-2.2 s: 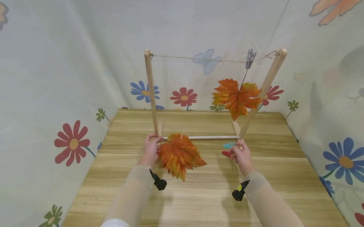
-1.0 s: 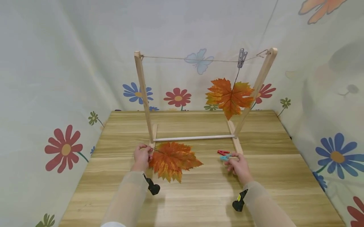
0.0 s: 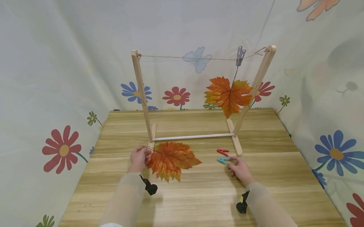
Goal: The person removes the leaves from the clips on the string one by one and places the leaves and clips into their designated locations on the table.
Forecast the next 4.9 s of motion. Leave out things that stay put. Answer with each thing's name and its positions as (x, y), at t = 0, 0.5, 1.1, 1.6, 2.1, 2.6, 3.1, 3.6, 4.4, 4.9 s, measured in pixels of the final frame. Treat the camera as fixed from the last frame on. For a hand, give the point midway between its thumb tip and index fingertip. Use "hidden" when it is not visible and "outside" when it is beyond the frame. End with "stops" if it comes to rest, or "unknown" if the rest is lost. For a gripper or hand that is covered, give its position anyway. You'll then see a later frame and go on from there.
left hand: (142, 146) (141, 146) (145, 139) (151, 134) (157, 124) (162, 117) (164, 113) (169, 107) (178, 100) (186, 96)
right hand: (222, 160) (222, 160) (225, 155) (228, 144) (232, 133) (237, 123) (239, 117) (243, 110) (246, 100) (247, 92)

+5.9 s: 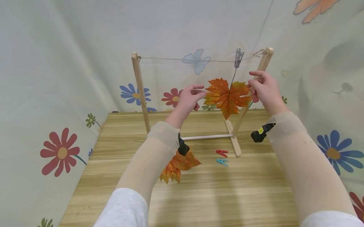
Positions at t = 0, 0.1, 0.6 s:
left hand: (200, 90) (202, 89) (213, 88)
right hand: (242, 77) (242, 75) (244, 66)

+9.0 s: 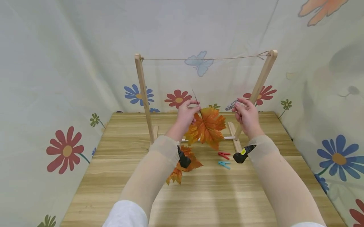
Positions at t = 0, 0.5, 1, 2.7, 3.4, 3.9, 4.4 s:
orange maple leaf: (206, 127) (203, 127) (202, 128) (189, 146) (180, 152) (177, 157) (176, 160)
gray clothespin: (232, 105) (230, 111) (226, 117) (228, 138) (226, 142) (225, 144) (226, 147)
left hand: (194, 105) (188, 106) (183, 110) (167, 131) (158, 139) (154, 144) (154, 147)
right hand: (230, 101) (228, 107) (223, 113) (225, 137) unknown

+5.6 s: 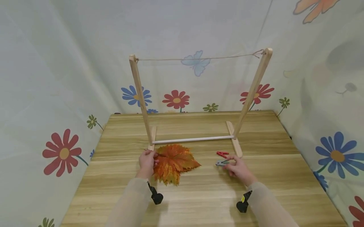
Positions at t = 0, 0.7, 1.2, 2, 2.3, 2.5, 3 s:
gray clothespin: (222, 164) (222, 168) (222, 170) stops
left hand: (150, 149) (151, 146) (154, 139) (156, 135) (154, 135) (153, 135) (150, 135)
right hand: (219, 162) (220, 166) (220, 169) (221, 171) (221, 171) (220, 171) (222, 166)

